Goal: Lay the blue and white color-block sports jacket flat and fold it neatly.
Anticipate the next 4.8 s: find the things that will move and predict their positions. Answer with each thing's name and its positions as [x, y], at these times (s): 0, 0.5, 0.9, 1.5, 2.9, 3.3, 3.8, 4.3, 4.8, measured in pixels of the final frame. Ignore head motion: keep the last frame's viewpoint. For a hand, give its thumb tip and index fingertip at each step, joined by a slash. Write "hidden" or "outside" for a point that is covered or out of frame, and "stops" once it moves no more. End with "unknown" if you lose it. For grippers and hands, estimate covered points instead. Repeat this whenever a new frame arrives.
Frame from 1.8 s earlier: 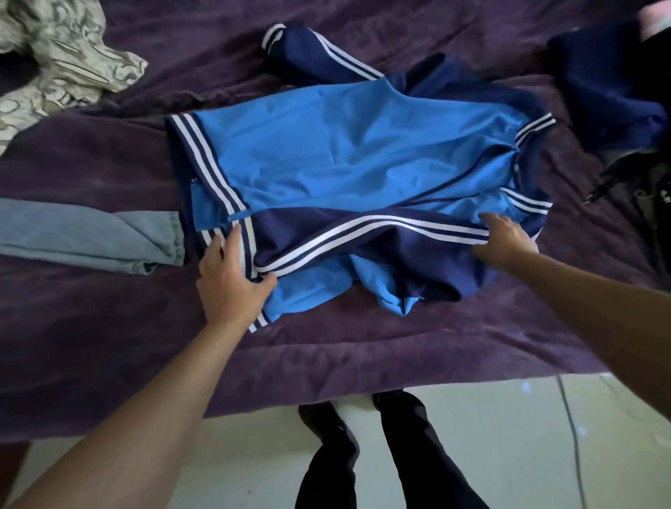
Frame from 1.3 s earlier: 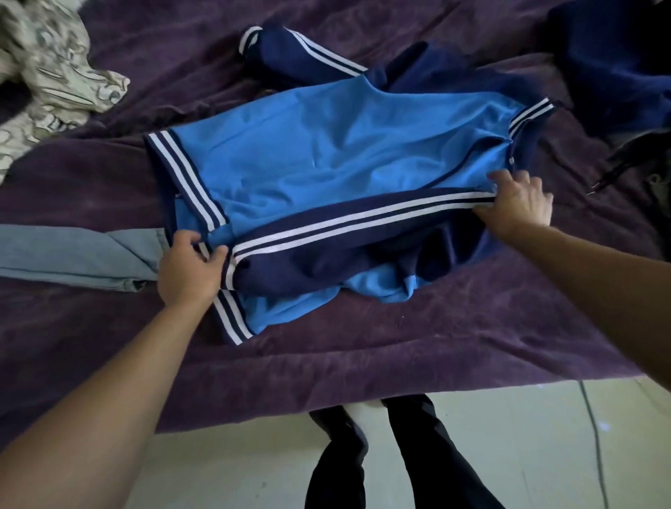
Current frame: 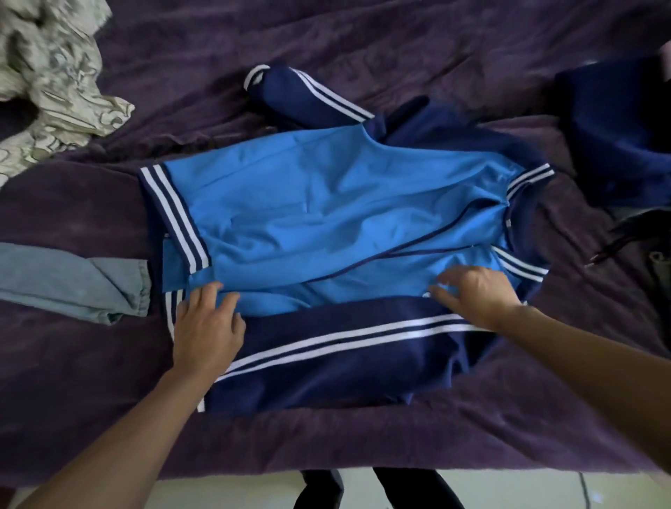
blue sports jacket with white stripes: [346, 252] [350, 257] [355, 246] [345, 217] [338, 276] [348, 334] [328, 324] [310, 313] [322, 325]
left hand: [229, 327]/[229, 307] [237, 162]/[230, 149] [271, 83]/[235, 81] [223, 75]/[223, 55] [182, 244]/[189, 228] [202, 430]/[226, 407] [228, 337]/[215, 301] [193, 271]/[201, 244] [198, 285]/[181, 281]
right hand: [429, 287]/[435, 281] [436, 86]/[454, 100] [441, 145]/[458, 140] [456, 179]/[466, 170] [428, 211]/[427, 200] [479, 333]/[455, 319] [359, 330]/[364, 289] [237, 350]/[254, 318] [212, 394]/[219, 348]

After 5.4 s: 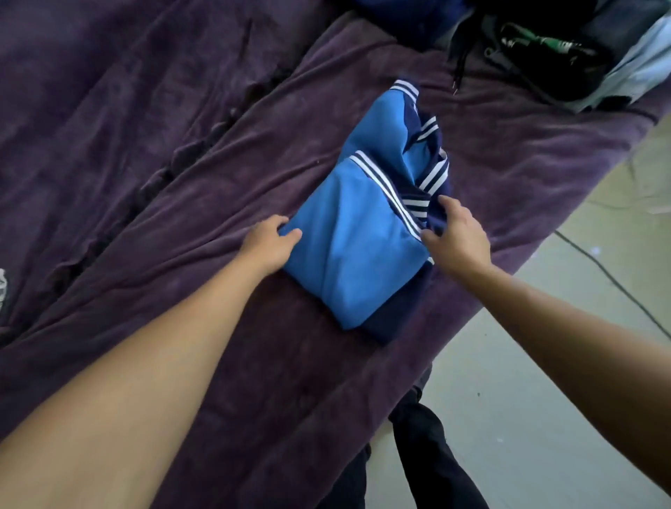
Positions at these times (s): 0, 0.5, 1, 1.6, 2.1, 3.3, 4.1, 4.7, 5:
blue sports jacket with white stripes: [372, 226] [367, 224] [377, 220] [356, 256] [362, 254] [348, 264] [346, 283] [541, 59] outside
left hand: [299, 231]/[288, 224] [308, 240]/[271, 247] [324, 211]/[310, 194] [261, 205]/[260, 206] [358, 217]/[345, 222] [289, 237]/[331, 221] [311, 263]/[350, 199] [488, 10]/outside outside
right hand: [424, 233]/[440, 202] [380, 244]/[381, 208] [407, 114]/[449, 119] [373, 283]/[358, 274] [407, 264]/[390, 241] [349, 291]/[365, 245] [369, 275]/[393, 266] [591, 49]/[629, 27] outside

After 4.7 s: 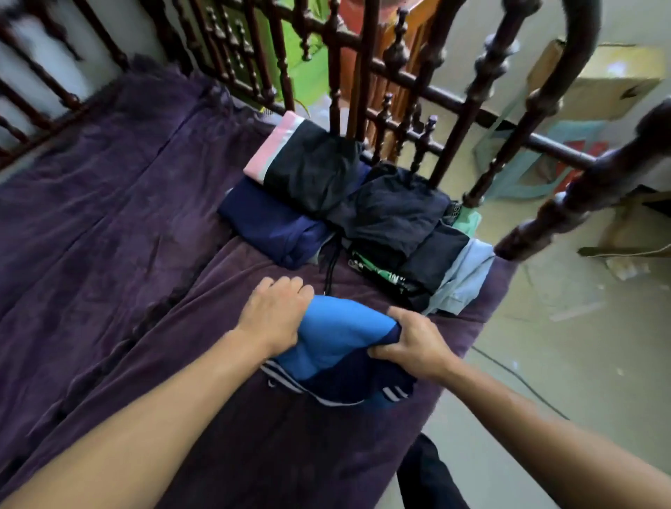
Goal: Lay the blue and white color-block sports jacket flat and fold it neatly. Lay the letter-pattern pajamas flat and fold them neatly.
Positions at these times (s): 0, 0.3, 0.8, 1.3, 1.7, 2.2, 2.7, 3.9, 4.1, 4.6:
blue sports jacket with white stripes: [338, 355] [444, 258] [462, 250] [450, 261] [444, 260] [444, 260] hidden hidden hidden hidden
left hand: [293, 318]/[305, 298] [414, 230]/[424, 195] [455, 214]/[424, 196] [434, 236]/[416, 214] [365, 292]/[349, 278] outside outside outside outside outside
right hand: [368, 352]/[392, 336] [490, 250]/[489, 235] [474, 241]/[477, 216] [455, 248]/[456, 223] [448, 250]/[438, 228] outside outside outside outside outside

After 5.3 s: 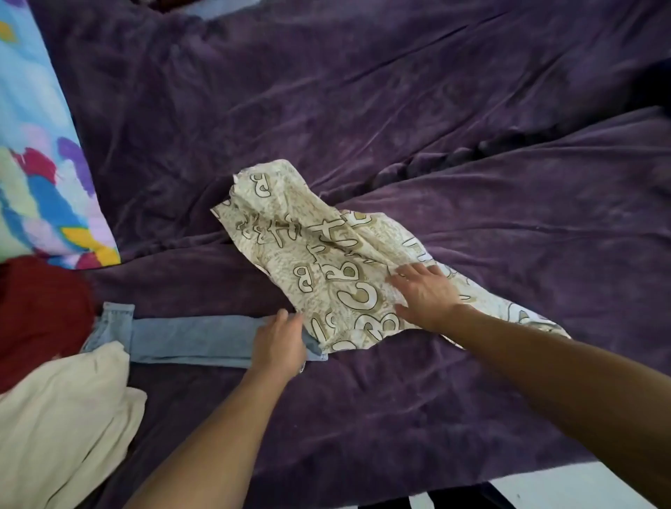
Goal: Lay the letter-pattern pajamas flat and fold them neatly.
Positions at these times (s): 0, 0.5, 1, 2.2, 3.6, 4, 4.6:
beige letter-pattern pajama top: [341, 268] [350, 262] [385, 270] outside [489, 295] [476, 290] [478, 291]
left hand: [295, 335]/[300, 319] [311, 276]/[306, 269] [383, 325]/[382, 296] unknown
right hand: [392, 305]/[386, 275] [403, 260]/[406, 271] [450, 266]/[461, 248] unknown

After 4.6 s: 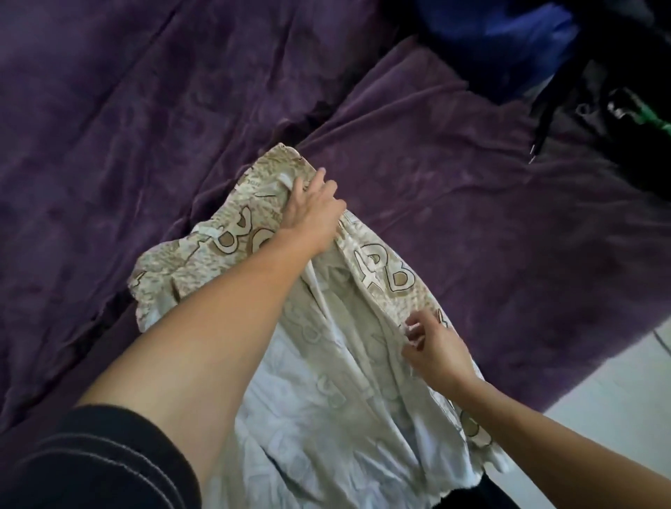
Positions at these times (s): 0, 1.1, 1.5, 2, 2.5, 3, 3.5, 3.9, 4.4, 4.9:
beige letter-pattern pajama top: [315, 341] [235, 479] [259, 420] [240, 383] [218, 398] [229, 411] [255, 405] [275, 396] [276, 428] [270, 468]
left hand: [318, 221]/[339, 210] [75, 392]/[85, 371] [179, 277]/[161, 267] [151, 244]/[145, 258] [85, 262]/[64, 249] [127, 346]/[115, 334] [155, 444]/[143, 432] [177, 457]/[166, 442] outside outside
right hand: [406, 346]/[407, 328] outside/[261, 506] [298, 341]/[326, 318] [250, 277]/[270, 241] [203, 388]/[193, 376] [232, 478]/[230, 426] [178, 298]/[225, 269] [259, 230]/[275, 198] [296, 490]/[296, 438] outside/[395, 476]

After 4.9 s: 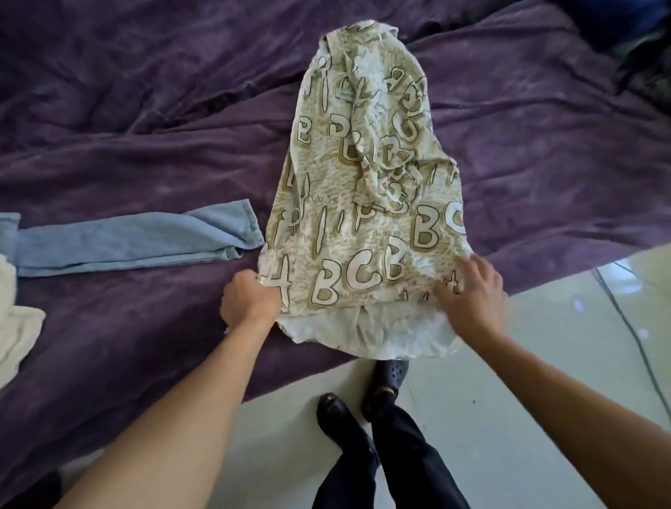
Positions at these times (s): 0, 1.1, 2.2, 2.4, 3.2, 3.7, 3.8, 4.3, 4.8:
beige letter-pattern pajama top: [367, 199] [401, 202] [389, 153] [391, 186] [376, 138] [374, 156] [373, 158] [441, 131] outside
left hand: [267, 290]/[259, 284] [372, 367]/[375, 310] [344, 244]/[373, 208] [350, 265]/[379, 256] [362, 128]/[356, 107] [358, 109]/[341, 89] [359, 115]/[342, 93] [450, 87]/[431, 88] outside
right hand: [435, 284]/[454, 262] [461, 288]/[452, 295] [446, 241]/[424, 213] [467, 260]/[435, 256] [387, 121]/[390, 94] [382, 119]/[396, 72] [376, 134]/[383, 91] [472, 111]/[502, 113] outside

